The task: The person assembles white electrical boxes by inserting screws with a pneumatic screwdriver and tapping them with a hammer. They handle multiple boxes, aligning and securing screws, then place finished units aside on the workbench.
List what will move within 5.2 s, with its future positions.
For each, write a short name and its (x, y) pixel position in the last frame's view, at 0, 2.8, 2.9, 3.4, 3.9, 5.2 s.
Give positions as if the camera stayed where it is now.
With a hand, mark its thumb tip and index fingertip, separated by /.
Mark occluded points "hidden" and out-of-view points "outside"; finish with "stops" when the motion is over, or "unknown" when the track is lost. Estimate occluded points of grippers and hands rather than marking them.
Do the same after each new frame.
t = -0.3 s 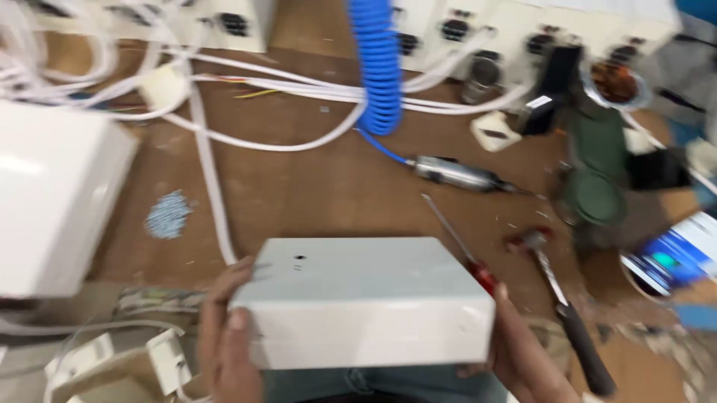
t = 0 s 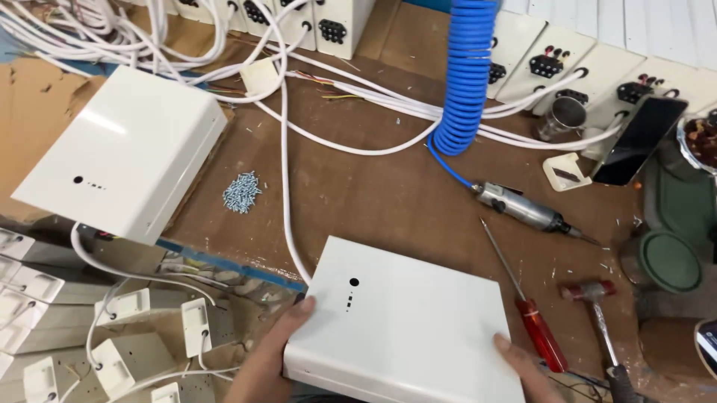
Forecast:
white electrical box with cable: (403, 330) (443, 243) (441, 247) (422, 238) (435, 239) (437, 243)
red-headed hammer: (611, 353) hidden hidden (422, 298) (464, 103) (389, 121)
left hand: (305, 293)/(312, 287) (454, 255)/(433, 193) (428, 228)/(415, 189) (335, 155)/(362, 148) (449, 222)/(423, 204) (450, 222)/(424, 210)

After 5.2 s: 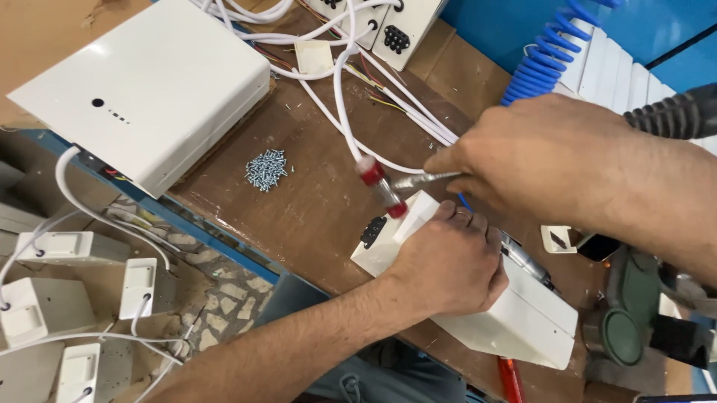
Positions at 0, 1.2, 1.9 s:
white electrical box with cable: (476, 285) (483, 292) (492, 294)
red-headed hammer: (493, 168) outside outside
left hand: (497, 270)/(469, 250) (523, 295)/(498, 271) (526, 290)/(503, 279)
right hand: (471, 200)/(434, 176) outside outside

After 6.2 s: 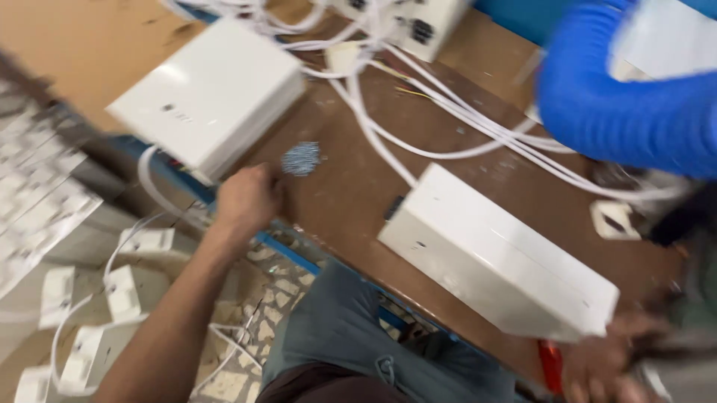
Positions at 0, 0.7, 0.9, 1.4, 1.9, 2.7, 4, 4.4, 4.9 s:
white electrical box with cable: (499, 257) (499, 257) (499, 257) (499, 257) (499, 257) (490, 245) (472, 252) stops
silver pneumatic screwdriver with blue hose: (683, 364) outside outside outside outside outside outside outside outside
small silver screw: hidden hidden hidden (546, 371) (561, 376) (613, 294) hidden hidden hidden
left hand: (284, 185)/(275, 182) (485, 369)/(492, 370) (513, 362)/(517, 366) (521, 366)/(532, 361) (548, 387)/(549, 371) (589, 318)/(581, 302) (592, 315)/(571, 304) (592, 321)/(581, 305) (586, 331)/(581, 303)
right hand: outside/(713, 299) outside outside outside outside (712, 269)/outside (663, 299)/(698, 276) (663, 301)/(702, 277) (659, 297)/(706, 281)

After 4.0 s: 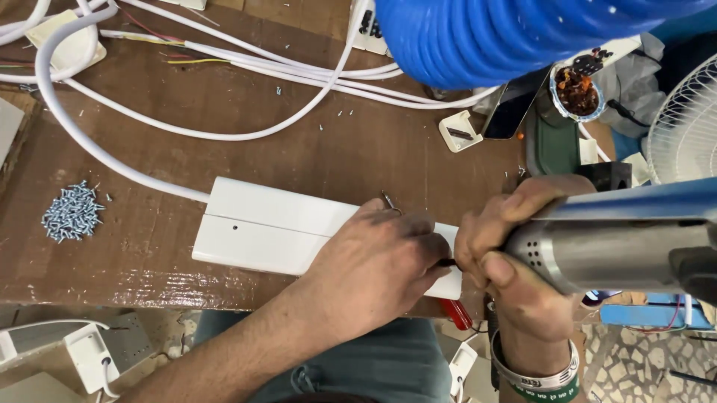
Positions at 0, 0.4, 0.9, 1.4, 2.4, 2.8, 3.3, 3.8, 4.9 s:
white electrical box with cable: (325, 237) (330, 237) (329, 231) (335, 229) (335, 219) (325, 228) (325, 228) (325, 228) (341, 245)
silver pneumatic screwdriver with blue hose: (622, 249) (646, 258) (646, 255) (640, 239) (665, 238) (594, 271) (453, 402) (405, 349) (308, 118)
small silver screw: hidden hidden hidden hidden hidden hidden (262, 349) (245, 383) (196, 260)
left hand: (445, 277)/(425, 269) (445, 286)/(434, 268) (443, 299)/(434, 265) (450, 300)/(436, 265) (452, 292)/(449, 254) (114, 360)/(146, 331) (239, 365)/(245, 338) (247, 394)/(248, 377) (184, 280)/(188, 261)
right hand: (488, 264)/(517, 217) (485, 277)/(518, 223) (482, 269)/(524, 225) (485, 265)/(517, 210) (497, 259)/(530, 208) (506, 287)/(552, 242) outside/(399, 302) (308, 369)/(343, 271) (160, 164)/(180, 53)

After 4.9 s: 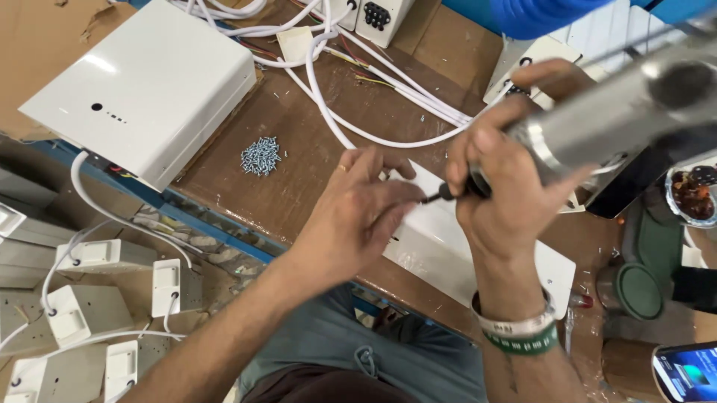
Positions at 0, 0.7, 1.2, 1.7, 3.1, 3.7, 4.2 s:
white electrical box with cable: (459, 249) (467, 248) (465, 246) (467, 248) (475, 249) (464, 242) (457, 244)
silver pneumatic screwdriver with blue hose: (599, 123) (546, 87) (560, 96) (554, 103) (523, 95) (524, 177) (498, 202)
small silver screw: (421, 201) (413, 195) (413, 191) (413, 191) (415, 190) (411, 188) (408, 186)
left hand: (405, 213)/(418, 200) (409, 202)/(414, 184) (410, 206)/(412, 181) (411, 206)/(413, 181) (414, 211)/(418, 186) (411, 234)/(416, 195) (314, 117)/(320, 58)
right hand: (482, 129)/(524, 78) (435, 120)/(466, 81) (446, 126)/(478, 91) (439, 129)/(469, 98) (440, 128)/(467, 88) (512, 201)/(540, 171) (508, 285)/(521, 252)

